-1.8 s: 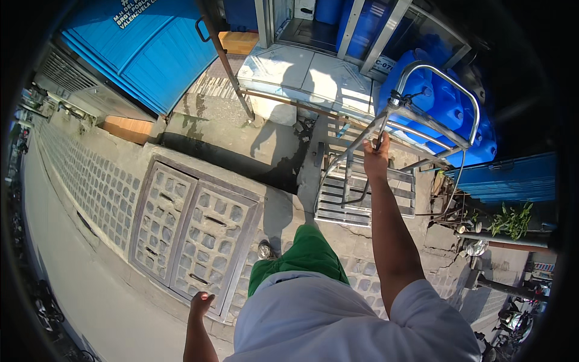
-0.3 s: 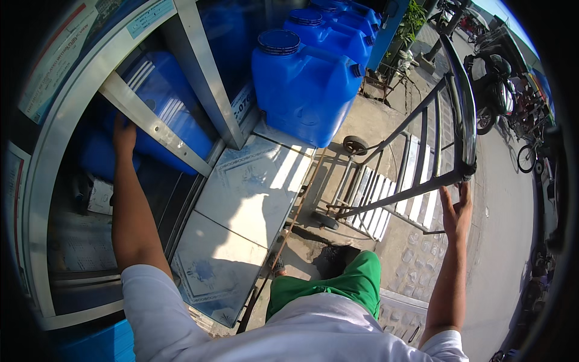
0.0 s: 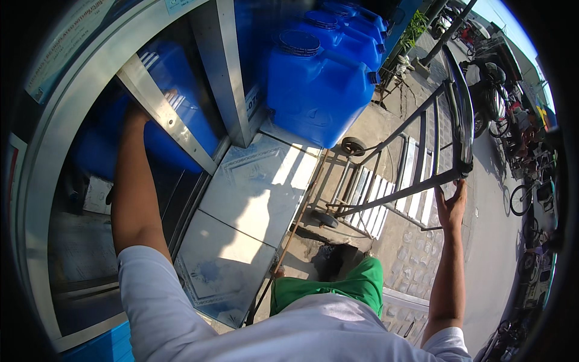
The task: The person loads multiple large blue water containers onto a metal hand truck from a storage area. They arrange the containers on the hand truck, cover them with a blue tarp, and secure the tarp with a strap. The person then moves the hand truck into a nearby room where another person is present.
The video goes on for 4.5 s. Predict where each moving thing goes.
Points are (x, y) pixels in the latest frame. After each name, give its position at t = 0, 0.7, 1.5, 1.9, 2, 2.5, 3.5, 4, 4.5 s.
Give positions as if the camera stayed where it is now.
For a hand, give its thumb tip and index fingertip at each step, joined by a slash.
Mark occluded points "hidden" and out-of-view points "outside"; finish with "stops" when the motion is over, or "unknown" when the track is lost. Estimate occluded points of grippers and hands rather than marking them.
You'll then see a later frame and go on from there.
metal hand truck: (407, 172) (404, 170) (400, 172) (421, 153) stops
blue water container with dark lid: (163, 113) (154, 133) (134, 157) (139, 188) (143, 202) (178, 258) (302, 140) (289, 122) (280, 112)
left hand: (164, 95)/(153, 87) (168, 101)/(155, 88) (123, 166)/(120, 129) (150, 195)/(127, 163) (169, 212)/(137, 182) (191, 279)/(201, 265) (290, 167)/(280, 177) (281, 163)/(274, 167) (150, 91)/(134, 83)
right hand: (439, 188)/(454, 176) (446, 186)/(459, 177) (443, 187)/(460, 173) (372, 210)/(386, 186) (275, 219)/(271, 189) (192, 275)/(195, 252) (331, 117)/(334, 105) (319, 102)/(322, 92) (310, 107)/(312, 90)

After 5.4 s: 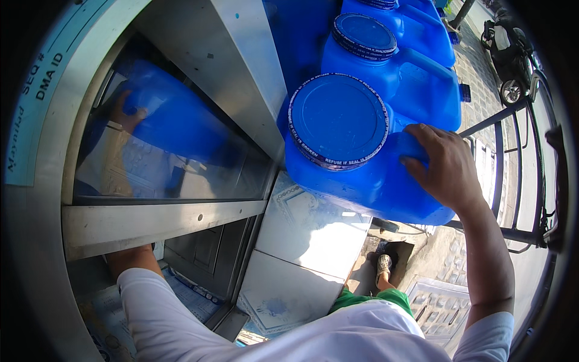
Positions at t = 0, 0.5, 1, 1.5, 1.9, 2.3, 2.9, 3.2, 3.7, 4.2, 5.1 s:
blue water container with bright lid: (176, 113) (161, 175) (206, 282) (267, 335) (305, 293) (324, 238) (319, 255) (319, 249) (320, 252) (316, 248) (311, 241)
blue water container: (141, 166) (141, 166) (141, 166) (141, 166) (141, 166) (141, 166) (141, 166) (141, 166) (146, 164) (153, 185) (165, 228)
left hand: (147, 108)/(133, 88) (149, 211)/(129, 177) (218, 292)/(177, 269) (259, 345)/(247, 328) (299, 317)/(315, 286) (318, 279)/(327, 251) (183, 234)/(169, 227) (111, 158)/(95, 153) (108, 157)/(93, 148) (110, 171)/(93, 155) (151, 247)/(131, 217)
right hand: (409, 159)/(412, 133) (406, 152)/(411, 125) (398, 141)/(405, 108) (291, 354)/(277, 322) (364, 333)/(350, 312) (381, 280)/(381, 252) (351, 285)/(338, 255) (355, 296)/(339, 265) (353, 297)/(335, 269) (349, 286)/(334, 257) (362, 329)/(355, 322)

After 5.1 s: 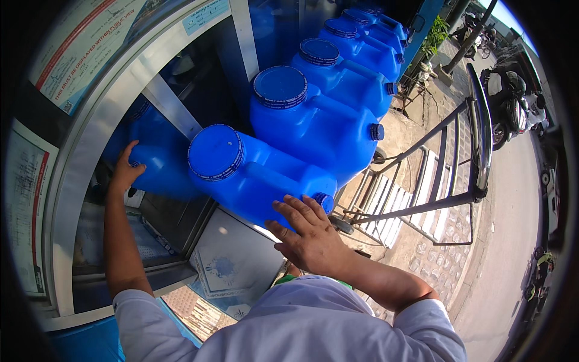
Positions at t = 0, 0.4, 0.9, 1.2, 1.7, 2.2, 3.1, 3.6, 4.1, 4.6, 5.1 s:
blue water container with dark lid: (312, 122) (312, 122) (312, 122) (312, 122) (312, 122) (312, 122) (312, 122) (312, 122) (322, 131) (295, 148) (273, 153)
blue water container with bright lid: (258, 176) (258, 176) (258, 176) (258, 176) (256, 185) (259, 182) (189, 199) (155, 179) stops
blue water container: (158, 154) (145, 152) (147, 159) (152, 157) (151, 153) (160, 138) (162, 126) (163, 120) stops
left hand: (141, 166)/(137, 140) (145, 175)/(126, 154) (174, 190)/(139, 178) (161, 178)/(122, 167) (156, 170)/(122, 157) (158, 138)/(126, 129) (234, 242)/(179, 229) (172, 206)/(138, 199) (299, 118)/(288, 86) (284, 113)/(273, 83) (263, 145)/(250, 124)
right hand: (281, 243)/(272, 222) (327, 263)/(321, 249) (355, 246)/(353, 232) (336, 229)/(339, 189) (298, 215)/(296, 182) (281, 198)/(275, 168) (185, 199)/(183, 182) (191, 191)/(184, 172) (384, 121)/(365, 122) (342, 196)/(337, 184) (293, 194)/(296, 195)

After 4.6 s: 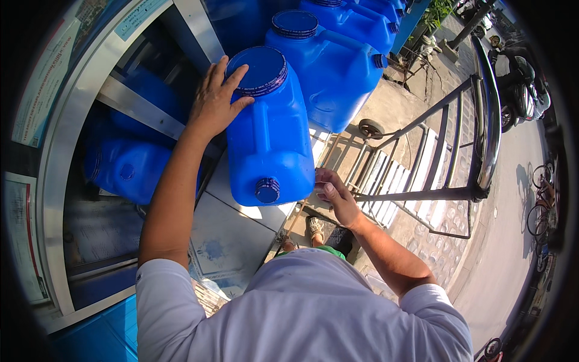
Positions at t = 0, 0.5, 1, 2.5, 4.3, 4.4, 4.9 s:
blue water container with dark lid: (270, 131) (250, 136) (248, 136) (242, 133) stops
blue water container with dark lid: (330, 72) (330, 72) (324, 72) (341, 115) (195, 273) (184, 270) (155, 263)
left hand: (253, 95)/(240, 64) (230, 133)/(218, 110) (226, 124)/(209, 118) (328, 182)/(303, 113) (203, 329)/(185, 275) (204, 331)/(174, 284) (172, 278)/(150, 261)
right hand: (322, 182)/(321, 166) (272, 179)/(280, 177) (335, 45)/(340, 35) (344, 93)/(345, 100) (182, 295)/(180, 290) (172, 299)/(174, 300) (162, 279)/(166, 271)

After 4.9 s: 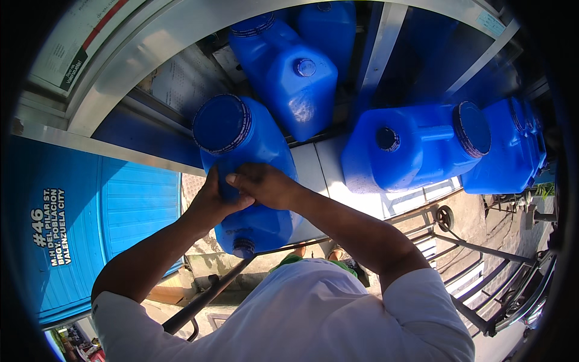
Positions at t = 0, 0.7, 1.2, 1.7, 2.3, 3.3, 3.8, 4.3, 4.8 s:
blue water container with dark lid: (414, 147) (414, 147) (414, 147) (414, 147) (414, 147) (414, 147) (419, 144) (466, 155) (480, 160)
blue water container with dark lid: (246, 172) (251, 164) (244, 161) (250, 149) (245, 125) (226, 92) (234, 94) stops
left hand: (249, 200)/(231, 160) (239, 172)/(223, 142) (224, 161)/(215, 137) (250, 122)/(222, 109) (265, 120)/(244, 106) (229, 78)/(214, 64) (347, 177)/(356, 127) (411, 185)/(399, 141) (442, 172)/(419, 152)
right hand: (231, 189)/(234, 182) (275, 236)/(294, 190) (257, 231)/(273, 194) (285, 191)/(299, 145) (280, 163)/(297, 124) (248, 123)/(270, 96) (367, 218)/(375, 205) (426, 199)/(454, 196) (500, 215)/(494, 203)

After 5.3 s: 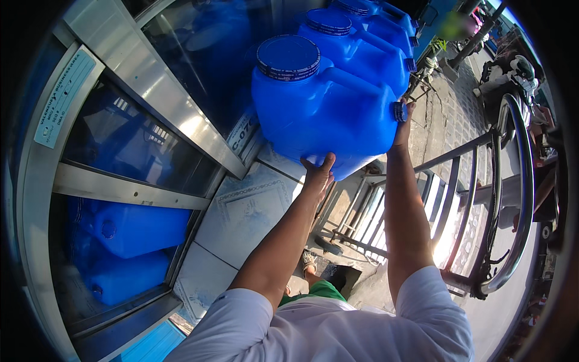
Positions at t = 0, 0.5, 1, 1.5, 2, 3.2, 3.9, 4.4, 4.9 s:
blue water container with dark lid: (326, 113) (322, 111) (330, 85) stops
blue water container with bright lid: (134, 226) (124, 218) (135, 223) (174, 270) (235, 270) (278, 174) (281, 172) (275, 182) (279, 212)
blue water container: (111, 171) (111, 171) (111, 171) (111, 171) (111, 171) (111, 171) (125, 170) (125, 209) (179, 301)
left hand: (332, 154)/(305, 156) (129, 217)/(90, 225) (126, 224)/(97, 207) (167, 307)/(156, 295) (241, 284)/(247, 270) (256, 216)/(254, 205) (110, 143)/(103, 125) (117, 207)/(103, 180) (205, 308)/(166, 285)
right hand: (416, 106)/(395, 93) (387, 136)/(378, 132) (309, 262)/(317, 244) (175, 313)/(159, 279) (261, 324)/(238, 295) (308, 171)/(309, 143) (315, 167)/(320, 144) (306, 163)/(313, 140) (233, 259)/(227, 222)

